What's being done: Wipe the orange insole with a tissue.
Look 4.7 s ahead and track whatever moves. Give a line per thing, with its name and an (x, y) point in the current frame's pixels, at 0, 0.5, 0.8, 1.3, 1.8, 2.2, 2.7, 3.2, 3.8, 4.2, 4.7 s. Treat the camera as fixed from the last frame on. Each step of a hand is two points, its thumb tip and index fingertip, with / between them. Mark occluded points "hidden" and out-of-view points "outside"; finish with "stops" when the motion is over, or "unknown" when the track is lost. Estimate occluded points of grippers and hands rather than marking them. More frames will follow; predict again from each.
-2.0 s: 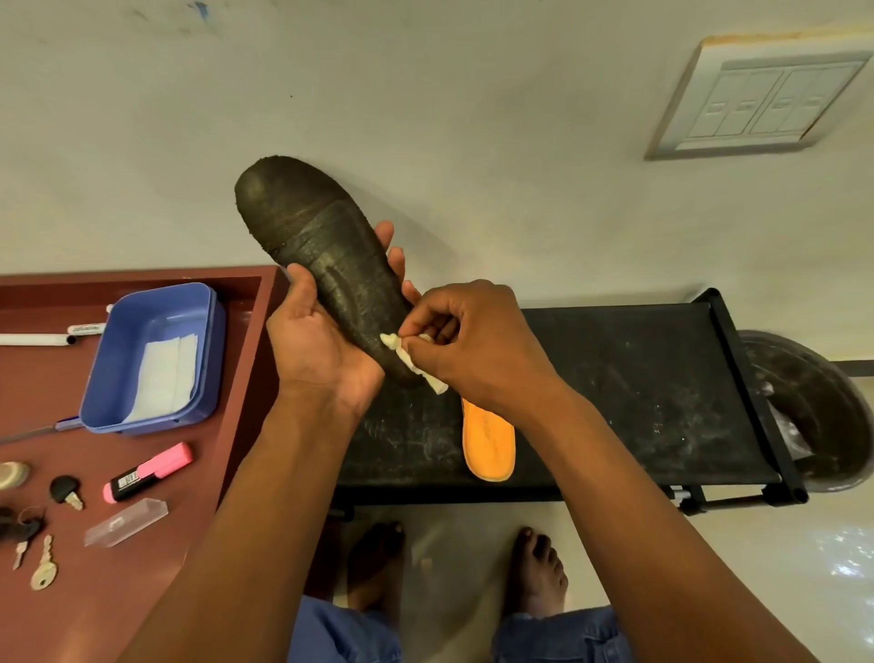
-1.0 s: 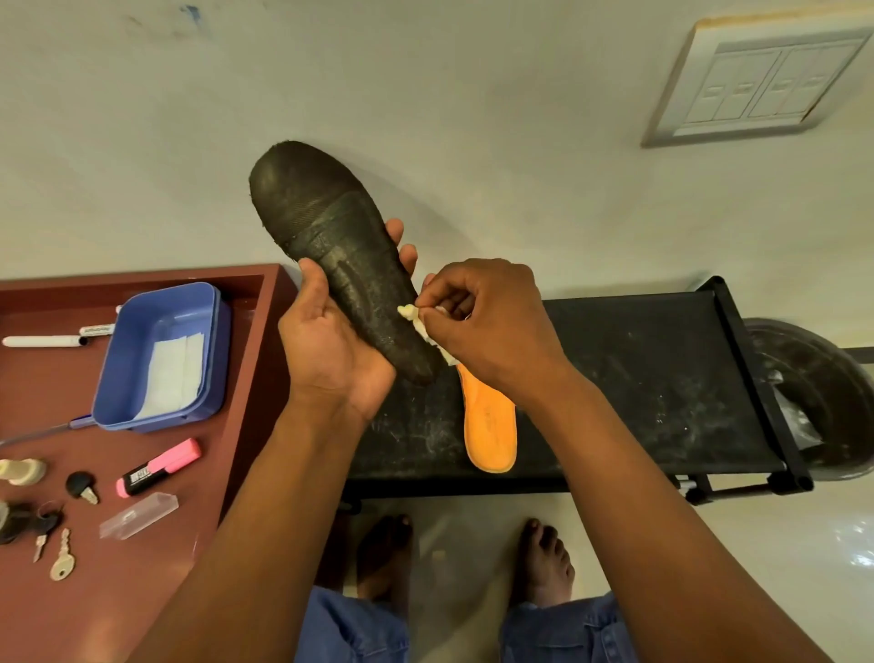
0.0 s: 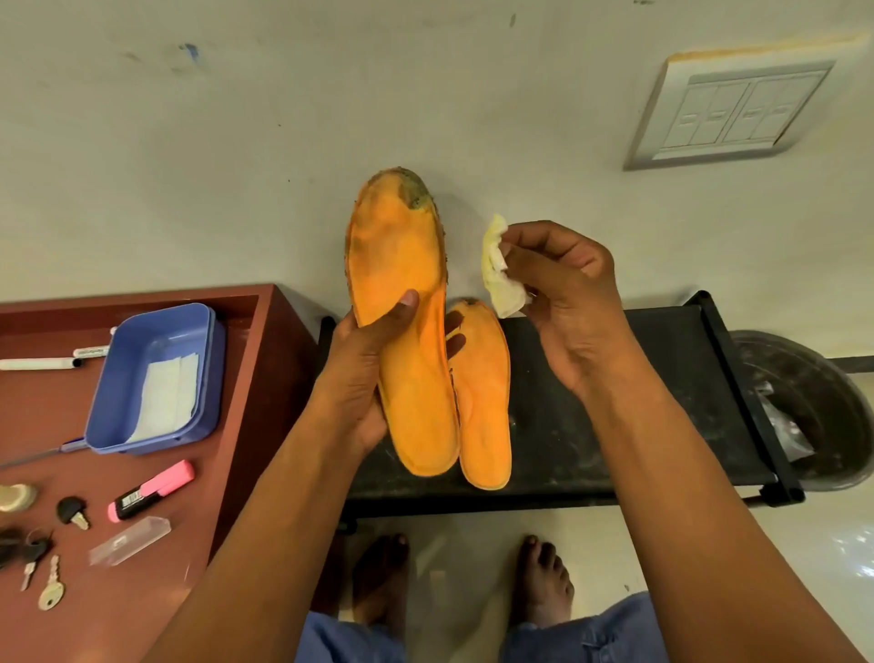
orange insole with black underside: (406, 317) (421, 335) (431, 335) (350, 312) (326, 308) (392, 370) (402, 413) (400, 453) stops
orange insole with brown underside: (481, 392) (481, 392) (481, 392) (481, 392) (481, 392) (481, 392) (481, 392) (481, 392) (481, 392) (527, 401) (520, 390)
crumpled white tissue: (500, 271) (421, 342) (433, 303) (413, 369) (421, 411) (488, 345) (506, 354) (494, 361) (498, 348) (500, 347) (504, 334)
left hand: (422, 302)/(420, 287) (393, 285)/(443, 295) (399, 285)/(454, 293) (310, 286)/(381, 269) (289, 288)/(356, 265) (368, 323)/(378, 308) (358, 374)/(360, 358) (396, 361)/(389, 342) (471, 400)/(443, 368) (473, 391)/(459, 388) (466, 358)/(459, 359)
right hand: (499, 262)/(499, 244) (423, 319)/(419, 310) (434, 292)/(439, 294) (404, 351)/(402, 347) (405, 392)/(404, 388) (481, 334)/(480, 326) (501, 344)/(500, 339) (491, 348)/(487, 341) (496, 335)/(493, 329) (496, 333)/(493, 327) (502, 323)/(503, 320)

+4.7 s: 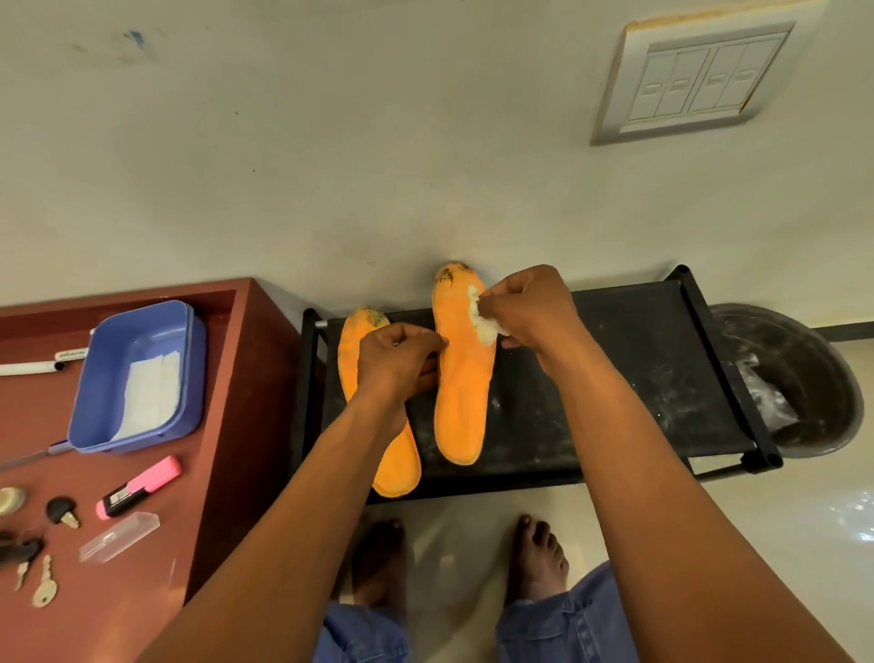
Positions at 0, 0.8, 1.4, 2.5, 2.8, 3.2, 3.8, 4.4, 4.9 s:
orange insole with brown underside: (463, 364) (404, 380) (423, 373) (408, 366) (425, 376) (391, 363) (408, 354) (376, 324) (391, 318)
crumpled white tissue: (482, 317) (437, 327) (418, 292) (397, 300) (418, 279) (393, 363) (413, 339) (403, 322) (395, 331)
left hand: (445, 343)/(438, 345) (326, 289)/(393, 293) (371, 268)/(432, 269) (352, 263)/(430, 258) (392, 267)/(442, 260) (332, 259)/(406, 268) (343, 253)/(414, 262) (307, 252)/(390, 251) (327, 253)/(419, 256)
right hand: (479, 306)/(481, 304) (430, 313)/(422, 309) (425, 275)/(425, 274) (404, 287)/(398, 283) (427, 261)/(425, 254) (387, 348)/(382, 341) (413, 321)/(403, 315) (404, 304)/(401, 299) (388, 310)/(387, 303)

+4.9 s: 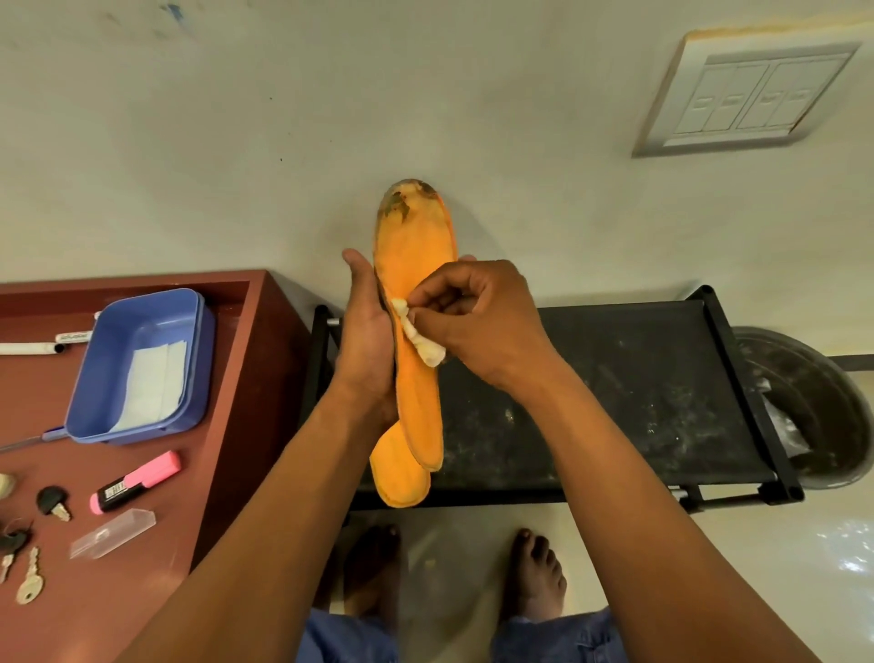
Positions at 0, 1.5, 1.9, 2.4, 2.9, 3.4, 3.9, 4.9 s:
orange insole with brown underside: (417, 323) (402, 304) (347, 289) (351, 295) (394, 292) (414, 298) (362, 277) (361, 211)
crumpled white tissue: (419, 336) (416, 315) (396, 382) (397, 394) (399, 354) (412, 327) (400, 350) (400, 370)
left hand: (354, 251)/(448, 260) (342, 249)/(439, 248) (283, 248)/(369, 230) (281, 247)/(364, 230) (328, 243)/(416, 244) (354, 247)/(439, 253) (301, 238)/(377, 227) (315, 234)/(402, 217)
right hand: (414, 314)/(413, 307) (418, 303)/(419, 300) (385, 363)/(383, 353) (386, 375)/(382, 366) (393, 332)/(392, 324) (408, 303)/(405, 296) (384, 331)/(387, 322) (390, 347)/(389, 342)

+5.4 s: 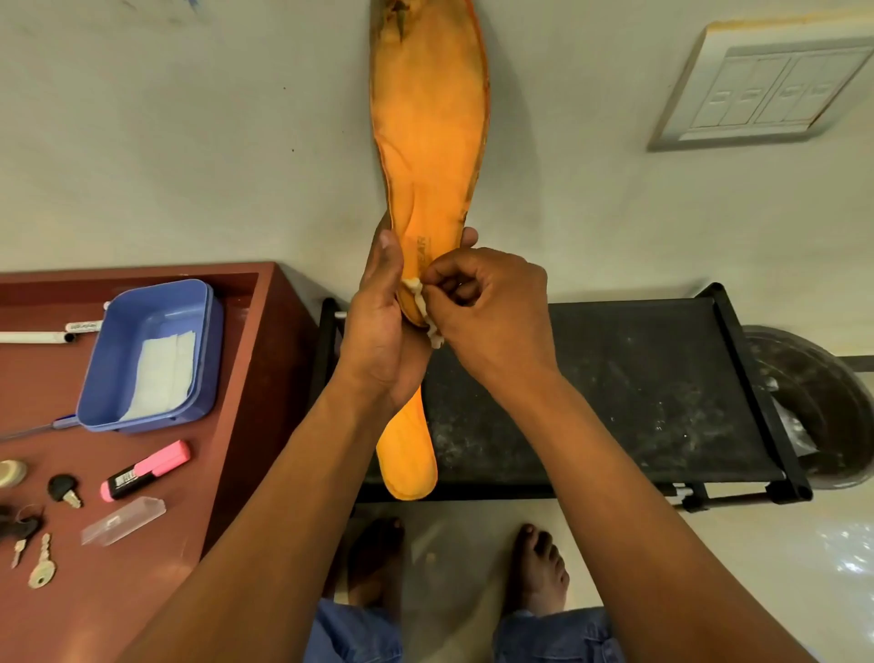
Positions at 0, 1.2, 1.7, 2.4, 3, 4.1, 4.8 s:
orange insole with brown underside: (429, 148) (401, 194) (390, 197) (411, 206) (406, 217) (430, 211) (374, 196)
crumpled white tissue: (423, 309) (415, 346) (410, 350) (424, 319) (427, 360) (438, 330) (433, 334)
left hand: (394, 237)/(437, 223) (357, 237)/(455, 253) (349, 242)/(447, 253) (372, 250)/(460, 257) (374, 243)/(461, 255) (394, 255)/(470, 264) (351, 244)/(435, 243)
right hand: (427, 285)/(424, 276) (414, 323)/(411, 313) (408, 335)/(407, 321) (428, 295)/(426, 287) (425, 338)/(418, 330) (443, 307)/(436, 301) (433, 309)/(432, 310)

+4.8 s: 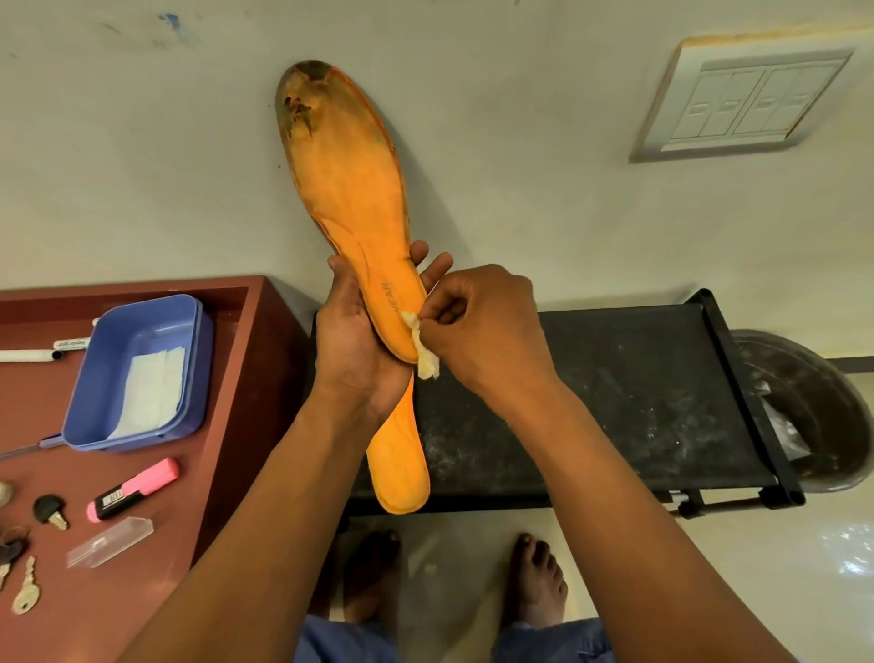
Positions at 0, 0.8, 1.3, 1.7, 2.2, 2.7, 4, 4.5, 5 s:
orange insole with brown underside: (361, 211) (405, 297) (470, 328) (494, 339) (456, 329) (408, 347) (439, 355) (448, 362) (446, 361)
crumpled white tissue: (422, 347) (455, 359) (457, 320) (496, 277) (510, 292) (437, 340) (429, 284) (453, 275) (452, 279)
left hand: (338, 258)/(423, 256) (369, 256)/(404, 254) (433, 282)/(463, 267) (462, 297)/(484, 280) (419, 288)/(439, 278) (371, 250)/(442, 274) (412, 268)/(466, 271) (423, 271)/(482, 281) (420, 272)/(479, 280)
right hand: (421, 322)/(420, 323) (453, 345)/(451, 336) (462, 296)/(455, 291) (514, 255)/(506, 249) (520, 284)/(518, 277) (438, 327)/(436, 317) (433, 273)/(434, 264) (457, 260)/(457, 255) (458, 267)/(456, 262)

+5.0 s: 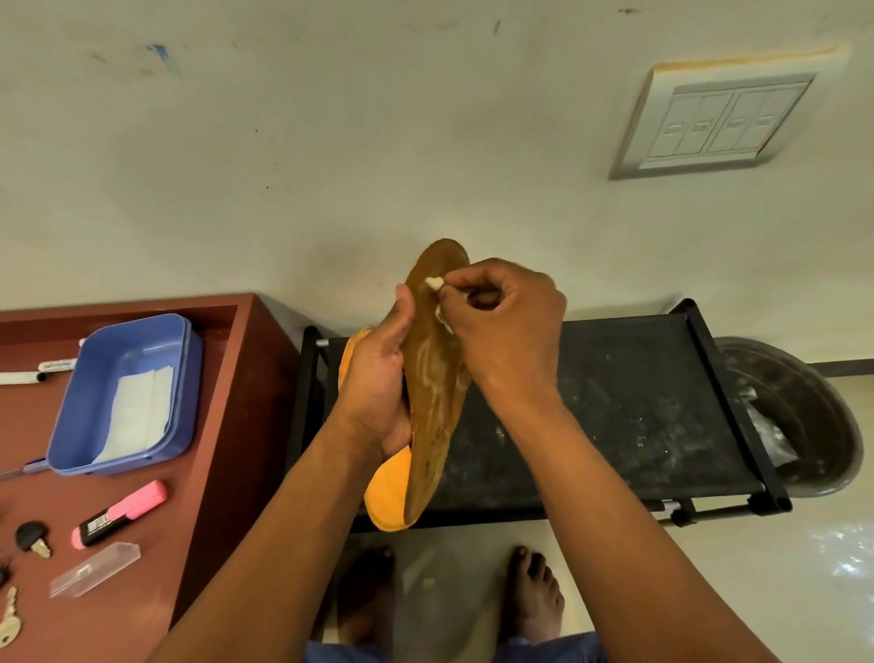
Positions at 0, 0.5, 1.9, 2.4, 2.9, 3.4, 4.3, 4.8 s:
orange insole with brown underside: (434, 376) (460, 380) (424, 345) (404, 353) (375, 349) (398, 351) (410, 336) (411, 338)
crumpled white tissue: (438, 295) (467, 286) (435, 298) (421, 335) (412, 363) (420, 335) (406, 335) (417, 343)
left hand: (407, 289)/(465, 295) (433, 301)/(481, 302) (373, 281)/(443, 279) (345, 286)/(422, 275) (321, 291)/(392, 268) (339, 294)/(412, 271) (358, 290)/(433, 279) (362, 291)/(434, 282)
right hand: (444, 283)/(442, 278) (470, 269)/(471, 263) (439, 286)/(439, 283) (422, 320)/(419, 315) (401, 348)/(403, 344) (417, 320)/(419, 318) (404, 320)/(405, 315) (414, 324)/(414, 318)

